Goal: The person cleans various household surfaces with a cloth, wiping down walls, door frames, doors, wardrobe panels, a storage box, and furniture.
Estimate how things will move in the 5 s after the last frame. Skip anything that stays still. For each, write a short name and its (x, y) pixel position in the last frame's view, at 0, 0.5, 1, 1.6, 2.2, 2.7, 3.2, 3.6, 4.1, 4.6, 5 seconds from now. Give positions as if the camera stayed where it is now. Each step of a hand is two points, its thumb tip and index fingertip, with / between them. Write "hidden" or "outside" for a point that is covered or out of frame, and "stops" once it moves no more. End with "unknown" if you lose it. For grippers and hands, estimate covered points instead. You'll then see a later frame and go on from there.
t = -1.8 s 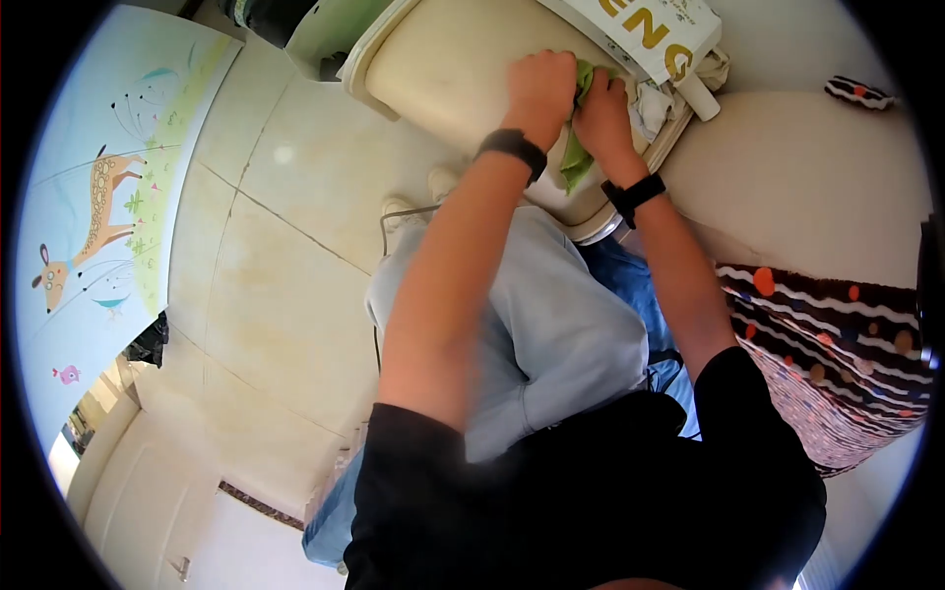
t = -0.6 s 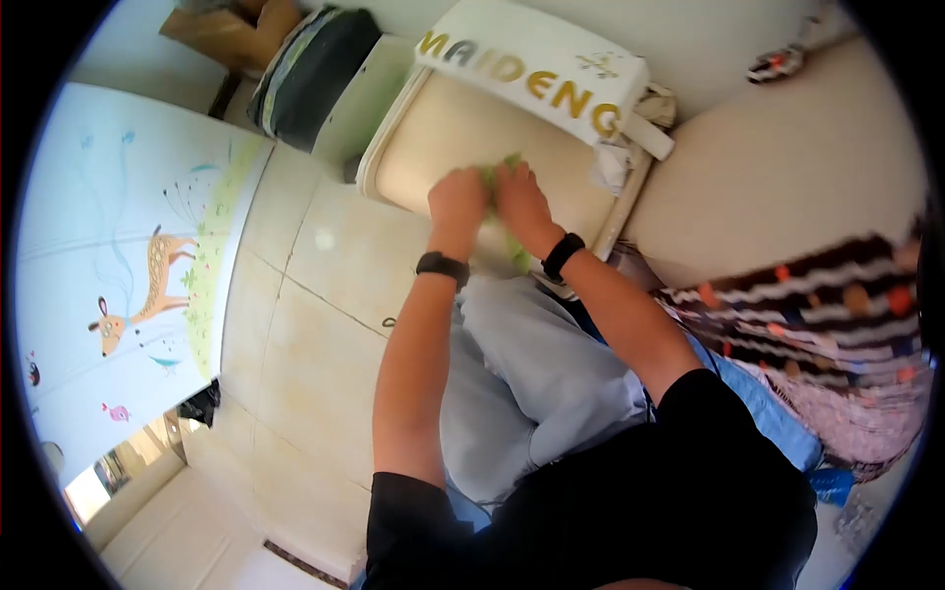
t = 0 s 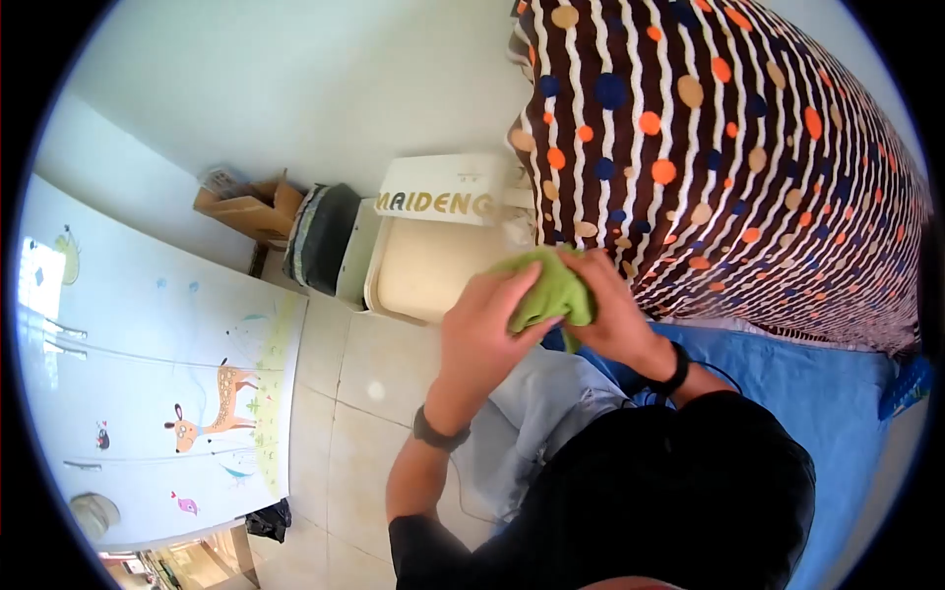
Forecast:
green cleaning cloth: (549, 292) (560, 373) (563, 344) (487, 370) (423, 439) (482, 455) (473, 388) (515, 444) (493, 408) (488, 409) (526, 438)
white MAIDENG shoe box: (440, 190) (440, 190) (440, 189) (424, 372) (444, 424) (467, 409) (471, 412) (462, 409) (465, 409) (441, 412) (415, 413)
left hand: (557, 322)/(536, 265) (453, 217)/(453, 224) (457, 203)/(459, 199) (463, 445)/(430, 422) (495, 482)/(468, 459) (506, 467)/(483, 448) (500, 464)/(485, 451) (492, 463)/(482, 450) (482, 463)/(484, 455) (452, 486)/(473, 474) (451, 470)/(470, 457)
right hand: (560, 318)/(559, 254) (576, 388)/(558, 341) (577, 356)/(563, 312) (509, 387)/(484, 348) (445, 457)/(400, 424) (502, 465)/(468, 440) (492, 402)/(464, 369) (537, 458)/(500, 439) (512, 420)/(488, 391) (502, 430)/(476, 385) (549, 462)/(514, 419)

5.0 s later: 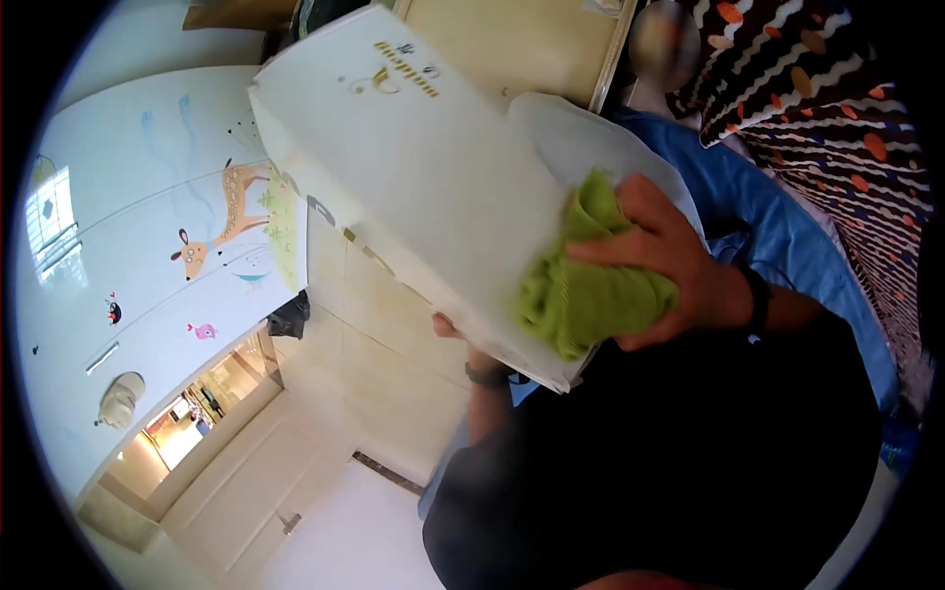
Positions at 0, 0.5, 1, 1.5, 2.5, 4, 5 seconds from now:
green cleaning cloth: (591, 283) (663, 167) (566, 301) (542, 374) (637, 300) (591, 84) (413, 13)
white MAIDENG shoe box: (428, 199) (493, 220) (481, 259) (485, 287) (520, 301) outside outside
left hand: (468, 280)/(496, 263) (480, 302)/(506, 286) (478, 280)/(503, 263) (485, 304)/(510, 289) (486, 298)/(507, 284) outside (401, 33)/(398, 20)
right hand: (612, 330)/(580, 248) (682, 205)/(614, 126) (589, 340)/(550, 270) (561, 406)/(511, 367) (646, 327)/(627, 268) (595, 97)/(589, 54) (425, 33)/(402, 13)

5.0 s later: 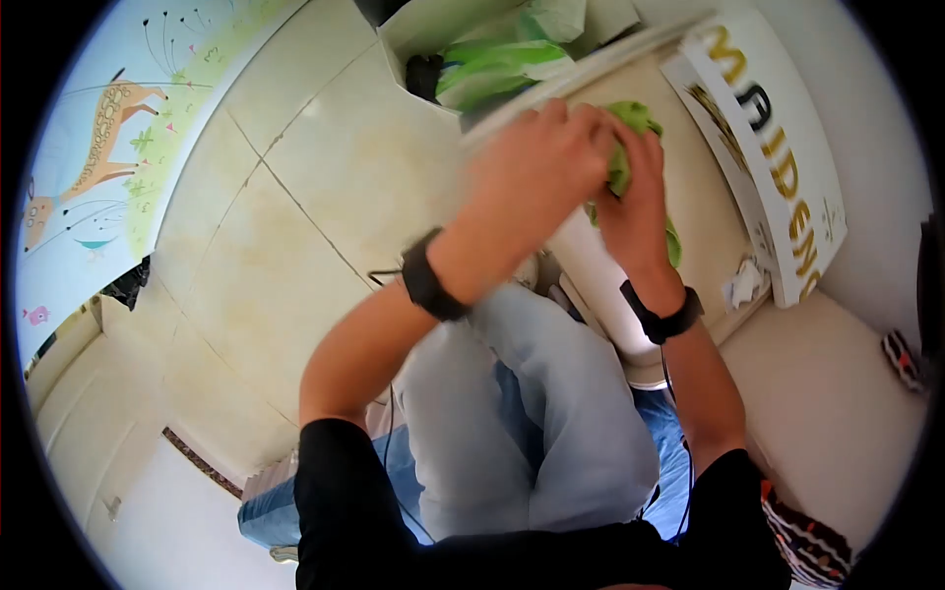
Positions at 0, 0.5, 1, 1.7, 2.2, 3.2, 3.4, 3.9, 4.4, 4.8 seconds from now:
green cleaning cloth: (626, 150) (574, 87) (554, 99) hidden hidden hidden hidden hidden hidden hidden
left hand: (579, 163)/(599, 134) (534, 117)/(544, 76) (493, 138)/(507, 105) unknown
right hand: (589, 174)/(605, 117) (573, 140)/(552, 68) (548, 159)/(527, 78) unknown

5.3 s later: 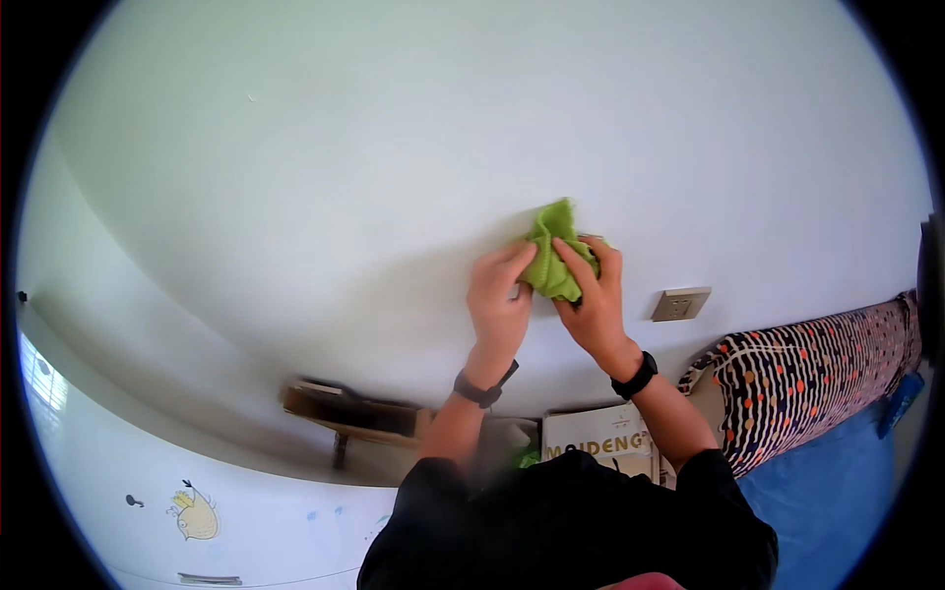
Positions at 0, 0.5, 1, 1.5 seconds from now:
green cleaning cloth: (557, 254) (567, 323) (578, 271) (598, 280)
left hand: (521, 276)/(533, 248) (539, 336)/(550, 320) (544, 288)/(557, 264) (568, 292)/(577, 275)
right hand: (560, 288)/(557, 243) (560, 341)/(565, 318) (576, 295)/(576, 259) (578, 292)/(603, 278)

